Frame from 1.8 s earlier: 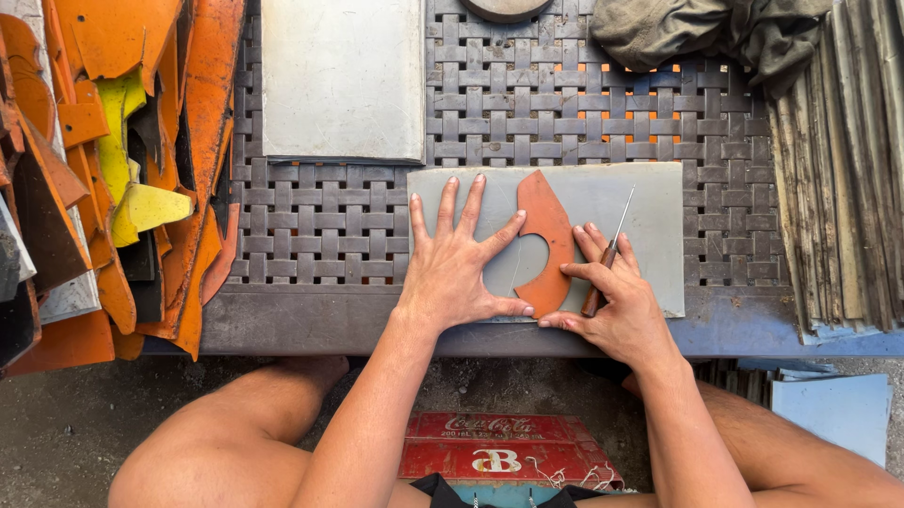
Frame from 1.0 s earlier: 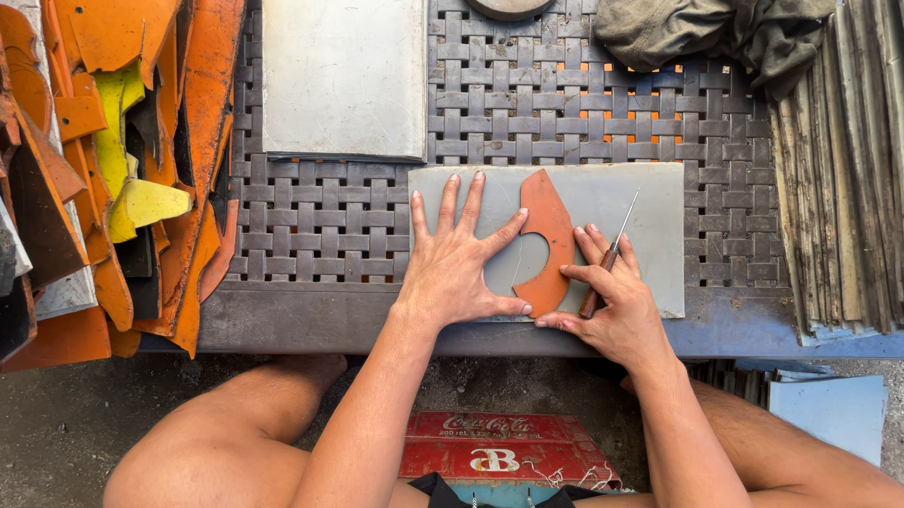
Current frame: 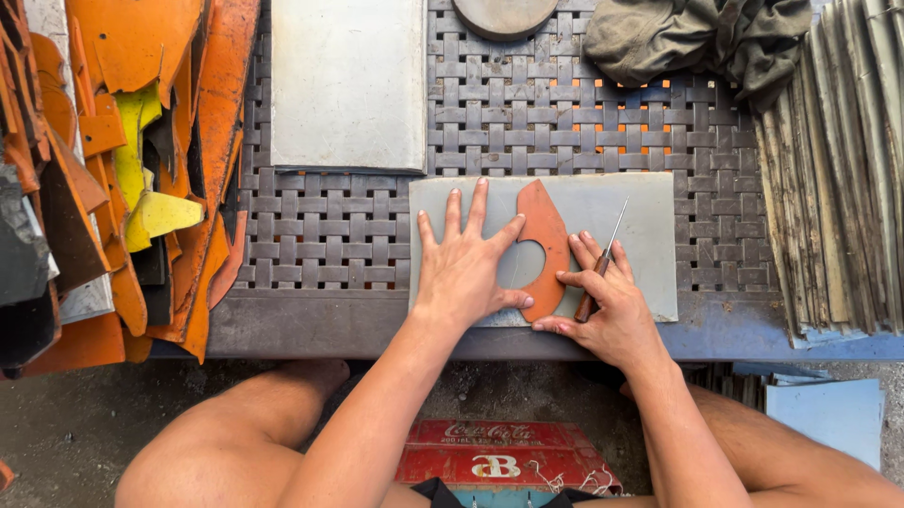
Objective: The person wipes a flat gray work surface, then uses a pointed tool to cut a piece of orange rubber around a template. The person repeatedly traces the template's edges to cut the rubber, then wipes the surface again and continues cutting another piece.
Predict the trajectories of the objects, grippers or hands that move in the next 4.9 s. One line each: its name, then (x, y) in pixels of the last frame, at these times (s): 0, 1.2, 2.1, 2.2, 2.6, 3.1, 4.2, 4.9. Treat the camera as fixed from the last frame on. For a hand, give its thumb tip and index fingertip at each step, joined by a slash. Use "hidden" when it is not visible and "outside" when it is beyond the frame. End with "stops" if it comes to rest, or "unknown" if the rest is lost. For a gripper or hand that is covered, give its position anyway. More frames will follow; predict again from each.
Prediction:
orange curved template: (552, 251) (543, 217) (542, 219) (542, 218) (540, 217) (546, 216) (546, 210) (540, 218)
awl with wooden handle: (603, 262) (632, 219) (601, 204) (601, 203) (602, 203) (622, 237) (600, 368) (561, 401)
left hand: (529, 313)/(523, 219) (546, 286)/(546, 262) (545, 283)/(546, 264) (543, 285)/(544, 264) (542, 281)/(544, 261) (542, 269)/(542, 250) (545, 270)/(548, 255) (540, 271)/(544, 261)
right hand: (540, 334)/(562, 284) (647, 190)/(619, 201) (603, 186)/(592, 196) (604, 185)/(594, 195) (604, 186)/(592, 193) (611, 226)/(606, 239) (596, 349)/(581, 357) (544, 385)/(547, 370)

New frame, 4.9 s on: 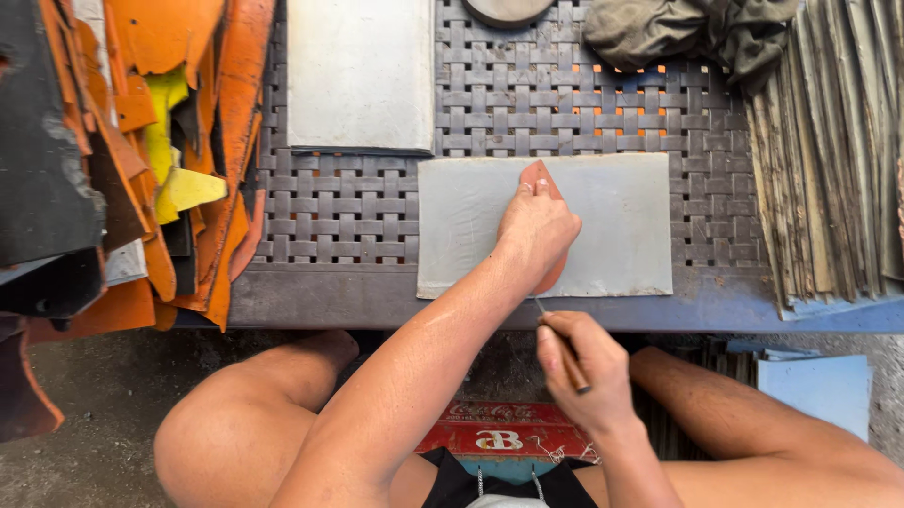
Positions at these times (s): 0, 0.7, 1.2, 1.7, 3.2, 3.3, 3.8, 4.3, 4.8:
orange curved template: (542, 189) (540, 183) (533, 208) (541, 226) (527, 268) (526, 266) (546, 232) stops
awl with wooden handle: (561, 347) (544, 339) (633, 239) (549, 201) (510, 216) (516, 239) (545, 164) (534, 155) (507, 124)
left hand: (542, 239)/(546, 230) (531, 253)/(545, 231) (511, 252)/(540, 202) (528, 260)/(581, 218) (520, 260)/(547, 233) (519, 261)/(547, 231) (517, 263)/(542, 224) (516, 251)/(537, 222) (517, 260)/(535, 220)
right hand: (546, 333)/(549, 320) (527, 316)/(541, 326) (611, 214)/(637, 229) (520, 200)/(537, 203) (506, 223)/(506, 216) (519, 240)/(514, 231) (520, 171)/(545, 167) (513, 160)/(540, 159) (491, 139)/(517, 137)

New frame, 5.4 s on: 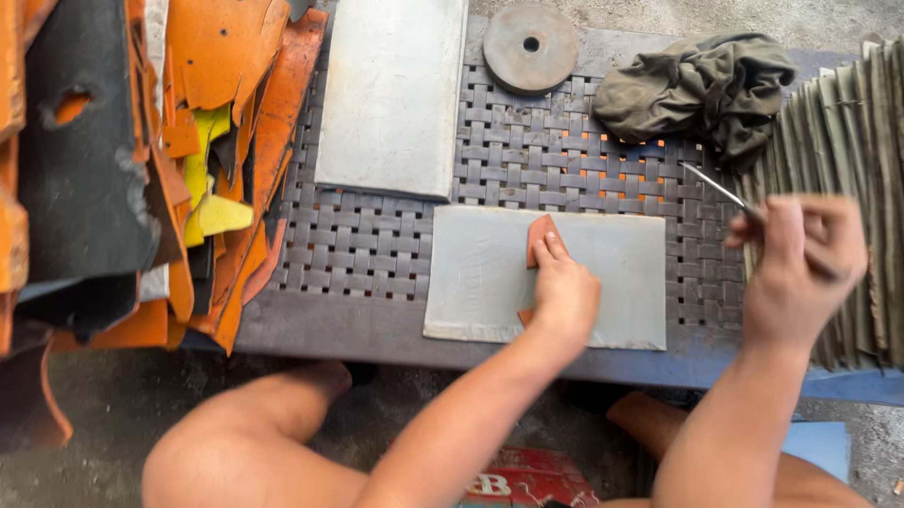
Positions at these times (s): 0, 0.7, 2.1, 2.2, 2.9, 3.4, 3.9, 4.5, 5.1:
orange curved template: (541, 247) (568, 288) (558, 286) (554, 288) (531, 292) (539, 320) (566, 309) (584, 290) (588, 291)
awl with wooden handle: (756, 214) (654, 292) (626, 285) (627, 285) (628, 281) (630, 289) (618, 288) (621, 324) (624, 326)
left hand: (567, 297)/(564, 277) (534, 329)/(560, 256) (543, 297)/(552, 259) (538, 309)/(543, 267) (476, 275)/(478, 271) (518, 297)/(514, 261) (548, 348)/(547, 271) (566, 333)/(566, 261) (572, 339)/(567, 262)
right hand: (766, 206)/(759, 221) (647, 266)/(649, 261) (603, 277)/(622, 268) (600, 279)/(617, 272) (606, 279)/(622, 272) (607, 285)/(622, 278) (594, 284)/(611, 274) (567, 364)/(591, 305) (571, 364)/(593, 308)

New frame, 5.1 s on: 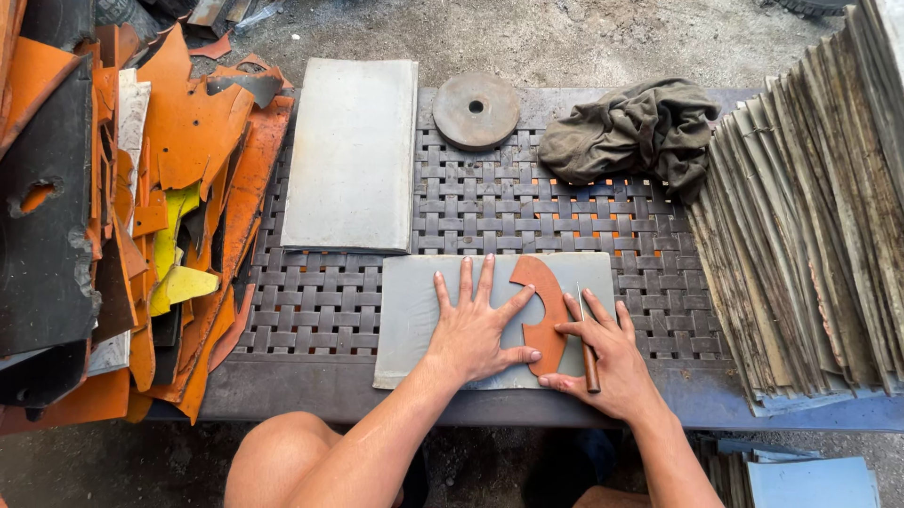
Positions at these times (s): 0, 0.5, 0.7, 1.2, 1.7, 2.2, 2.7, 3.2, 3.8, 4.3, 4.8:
orange curved template: (551, 313) (551, 314) (551, 313) (546, 291) (546, 277) (545, 275) (540, 278) (536, 272) (550, 325) (531, 266) (536, 269)
awl with wooden handle: (588, 343) (588, 345) (586, 344) (644, 318) (566, 212) (564, 213) (599, 292) (596, 399) (522, 389) (526, 388) (646, 426)
left hand: (541, 361)/(531, 288) (543, 364)/(532, 287) (538, 364)/(530, 288) (553, 338)/(545, 290) (549, 324)/(548, 288) (543, 326)/(545, 282) (541, 320)/(540, 279) (544, 313)/(543, 275) (546, 310)/(551, 300) (546, 310)/(552, 299) (549, 313)/(558, 298)
right hand: (541, 384)/(558, 329) (542, 386)/(558, 329) (541, 386)/(559, 331) (601, 305)/(589, 291) (544, 204)/(545, 225) (540, 210)/(544, 231) (578, 273)/(581, 292) (573, 366)/(571, 386) (508, 371)/(518, 346) (507, 363)/(519, 357) (624, 391)/(617, 373)

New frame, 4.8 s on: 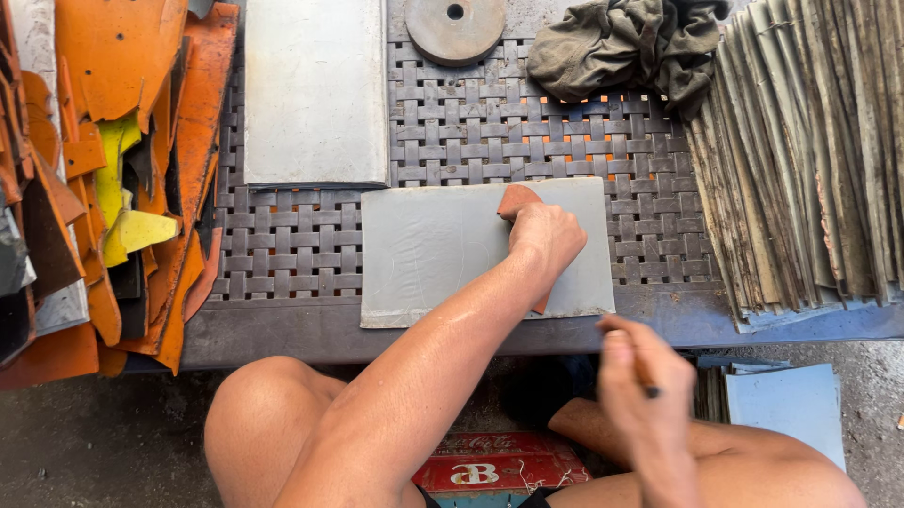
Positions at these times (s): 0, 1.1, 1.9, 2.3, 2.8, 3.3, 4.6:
orange curved template: (521, 206) (507, 209) (529, 263) (528, 244) (525, 242) (524, 243) (541, 260)
awl with wooden handle: (637, 367) (499, 242) (486, 206) (504, 149) (489, 140) (618, 274) (574, 303)
left hand: (536, 253)/(545, 236) (528, 274)/(559, 251) (517, 283)/(554, 248) (509, 280)/(541, 241) (502, 268)/(526, 229) (521, 304)/(526, 254) (541, 305)/(511, 234)
right hand: (615, 333)/(608, 315) (492, 248)/(517, 253) (465, 208)/(493, 209) (476, 153)/(483, 175) (468, 146)/(492, 166) (590, 257)/(612, 253) (530, 344)/(545, 271)

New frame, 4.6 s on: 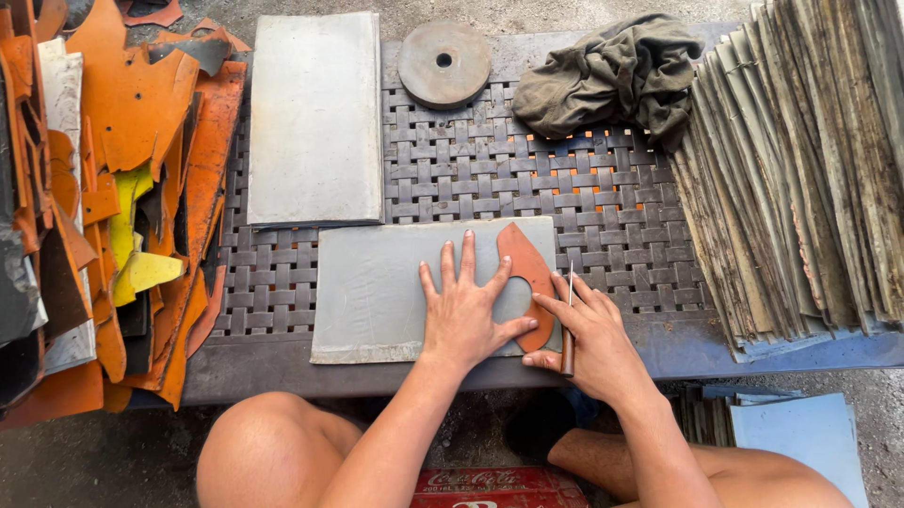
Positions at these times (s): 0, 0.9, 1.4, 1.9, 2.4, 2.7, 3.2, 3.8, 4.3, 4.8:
awl with wooden handle: (568, 325) (572, 315) (569, 316) (567, 316) (566, 316) (566, 316) (566, 318) (567, 319) (564, 320) (666, 262)
left hand: (536, 327)/(507, 258) (528, 323)/(514, 252) (526, 331)/(515, 253) (514, 337)/(515, 252) (510, 338)/(515, 251) (510, 338)/(516, 252) (511, 340)/(517, 253) (510, 339)/(516, 250) (519, 334)/(517, 248) (519, 295)/(529, 270)
right hand: (526, 365)/(539, 294) (527, 351)/(544, 291) (524, 348)/(543, 291) (520, 345)/(541, 291) (519, 346)/(542, 292) (519, 347)/(541, 292) (518, 348)/(541, 294) (518, 348)/(541, 295) (516, 348)/(541, 297) (645, 240)/(624, 241)

